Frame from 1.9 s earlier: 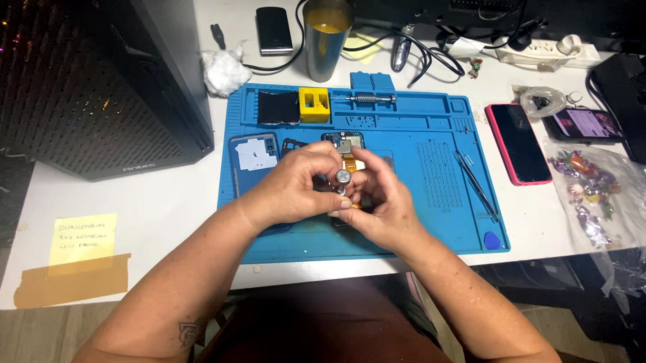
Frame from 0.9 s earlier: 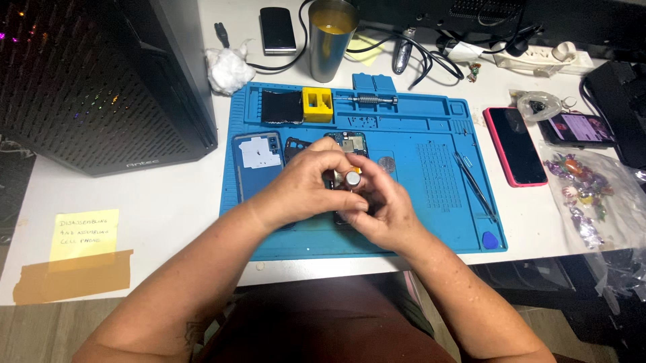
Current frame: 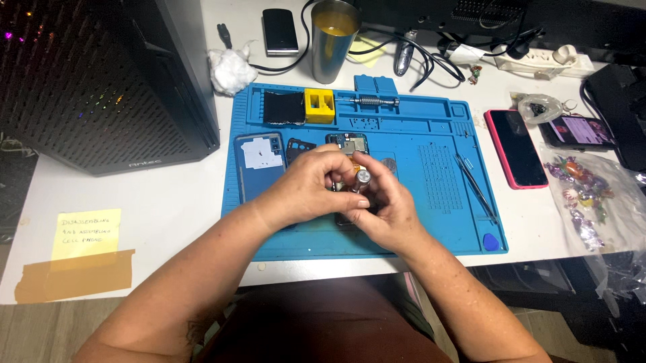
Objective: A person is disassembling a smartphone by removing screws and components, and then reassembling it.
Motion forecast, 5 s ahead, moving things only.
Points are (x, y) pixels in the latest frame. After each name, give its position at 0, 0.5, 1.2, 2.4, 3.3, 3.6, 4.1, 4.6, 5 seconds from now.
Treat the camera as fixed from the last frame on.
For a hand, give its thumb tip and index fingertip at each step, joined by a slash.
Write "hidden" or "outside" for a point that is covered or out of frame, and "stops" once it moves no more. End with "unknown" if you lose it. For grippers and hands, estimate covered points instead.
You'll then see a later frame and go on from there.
silver precision screwdriver: (359, 185) (355, 182) (352, 179) (333, 152) (354, 170) (359, 174) (362, 175) (376, 183) (378, 182)
left hand: (361, 202)/(357, 184) (358, 204)/(353, 191) (359, 196)/(356, 181) (346, 167)/(344, 155) (360, 185)/(362, 175) (365, 190)/(367, 178) (369, 190)/(367, 180) (375, 196)/(375, 184) (376, 198)/(374, 185)
right hand: (346, 208)/(358, 154) (344, 210)/(356, 155) (346, 205)/(353, 155) (346, 217)/(337, 199) (453, 173)/(459, 144) (417, 178)/(416, 158) (359, 208)/(365, 167) (362, 207)/(363, 161) (363, 210)/(374, 157)

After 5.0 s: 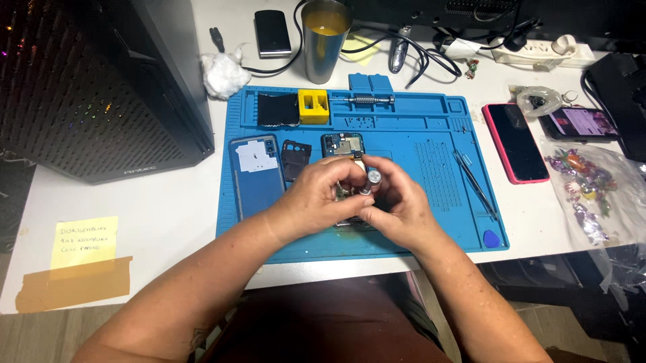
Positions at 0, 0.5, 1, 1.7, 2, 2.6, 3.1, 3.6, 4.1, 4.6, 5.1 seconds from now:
silver precision screwdriver: (370, 184) (360, 183) (361, 182) (351, 164) (332, 159) (328, 165) (327, 162) (327, 163) (340, 158) (374, 180) (374, 182)
left hand: (369, 199)/(366, 187) (370, 202)/(357, 188) (360, 199)/(364, 191) (352, 177)/(357, 171) (331, 169)/(333, 175) (328, 170)/(327, 180) (328, 171)/(328, 181) (328, 168)/(328, 179) (348, 175)/(350, 169) (371, 195)/(371, 175) (370, 191)/(372, 176)
right hand: (358, 211)/(367, 158) (356, 209)/(368, 155) (357, 208)/(364, 157) (360, 205)/(369, 152) (356, 219)/(342, 170) (359, 217)/(334, 182) (357, 216)/(334, 185) (358, 218)/(337, 190) (358, 211)/(358, 188) (352, 211)/(362, 198) (356, 209)/(366, 200)

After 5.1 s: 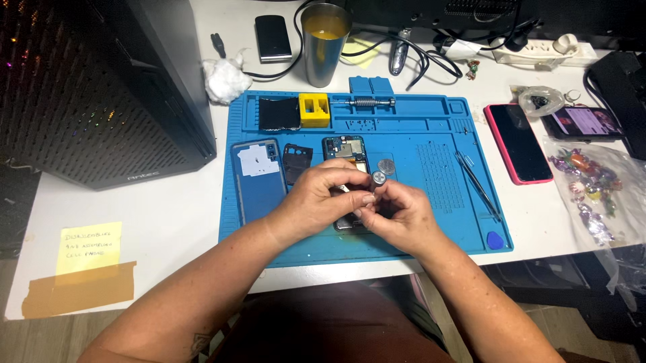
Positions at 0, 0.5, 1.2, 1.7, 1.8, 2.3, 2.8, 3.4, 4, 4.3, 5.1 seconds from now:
silver precision screwdriver: (376, 186) (375, 188) (365, 192) (362, 191) (368, 189) (366, 192) (367, 191) (366, 189) (337, 155) (333, 157) (322, 150)
left hand: (371, 195)/(374, 179) (370, 196)/(374, 182) (374, 202)/(364, 192) (373, 205)/(360, 193) (370, 203)/(366, 191) (374, 206)/(364, 191) (373, 206)/(365, 194) (368, 199)/(369, 188) (339, 160)/(344, 171) (338, 162)/(339, 174) (324, 151)/(328, 166)
right hand: (358, 213)/(368, 204) (357, 212)/(367, 208) (356, 210)/(358, 202) (354, 212)/(359, 202) (356, 209)/(359, 202) (354, 208)/(356, 202) (353, 211)/(359, 201) (352, 209)/(350, 195) (358, 216)/(351, 179) (358, 218)/(340, 182) (360, 216)/(340, 196)

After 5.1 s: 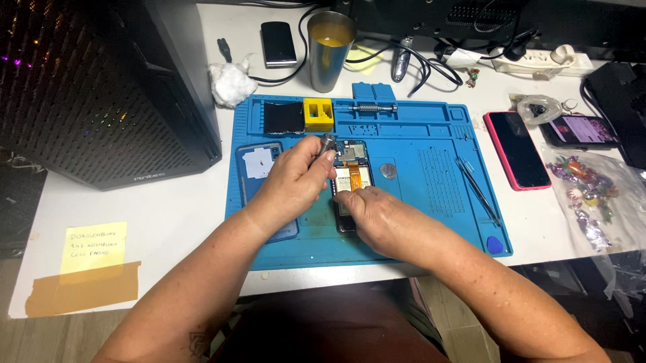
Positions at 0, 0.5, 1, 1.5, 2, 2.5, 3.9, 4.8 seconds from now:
silver precision screwdriver: (327, 152) (335, 168) (337, 170) (338, 171) (340, 167) (366, 188) (379, 207) (379, 213)
left hand: (330, 153)/(333, 168) (335, 174)/(340, 186) (336, 178)/(339, 190) (340, 179)/(343, 192) (342, 178)/(346, 188) (382, 202)/(380, 188) (379, 215)/(384, 211) (382, 223)/(377, 216)
right hand: (362, 218)/(343, 198) (361, 219)/(347, 209) (365, 220)/(357, 210) (441, 176)/(441, 161) (447, 169)/(443, 155) (363, 225)/(366, 209) (359, 227)/(366, 225) (358, 230)/(368, 214)

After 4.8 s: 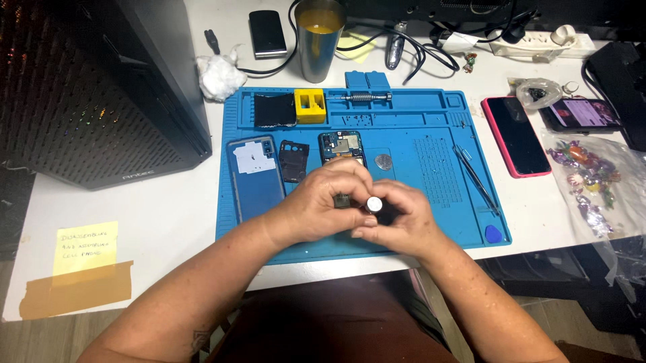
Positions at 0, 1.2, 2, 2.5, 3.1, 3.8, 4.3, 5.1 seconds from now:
silver precision screwdriver: (372, 207) (367, 202) (373, 200) (369, 194) (347, 193) (349, 202) (353, 201) (349, 197)
left hand: (375, 217)/(370, 210) (375, 219)/(368, 207) (372, 217)/(372, 203) (370, 212)/(373, 200) (346, 204)/(355, 202) (353, 214)/(346, 210) (349, 215)/(359, 205) (353, 214)/(349, 202)
right hand: (352, 225)/(362, 208) (352, 225)/(360, 207) (354, 214)/(358, 215) (354, 216)/(357, 210) (341, 215)/(342, 209) (332, 223)/(341, 210) (337, 219)/(342, 217) (329, 228)/(342, 213)

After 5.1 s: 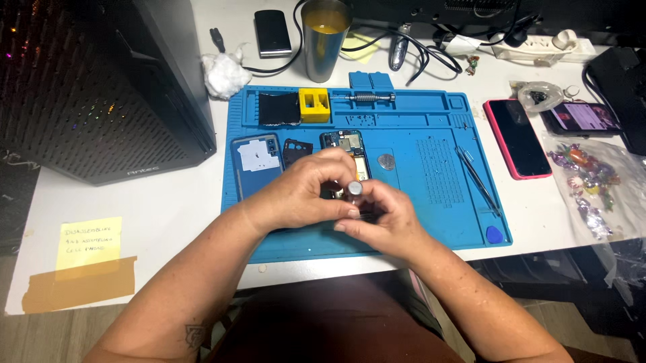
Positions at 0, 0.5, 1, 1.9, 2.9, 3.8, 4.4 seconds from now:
silver precision screwdriver: (354, 195) (349, 189) (359, 191) (371, 189) (400, 169) stops
opened smartphone with exposed internals: (349, 174) (348, 174) (348, 173) (350, 173) (349, 182) (368, 199) (356, 198)
left hand: (360, 210)/(355, 199) (361, 213)/(352, 198) (362, 206)/(360, 197) (369, 202)/(366, 192) (336, 213)/(344, 173) (333, 214)/(372, 167) (335, 224)/(348, 172)
right hand: (335, 224)/(347, 209) (340, 218)/(345, 205) (347, 212)/(346, 210) (352, 213)/(356, 209) (336, 230)/(369, 180) (386, 192)/(380, 185) (382, 194)/(377, 190)

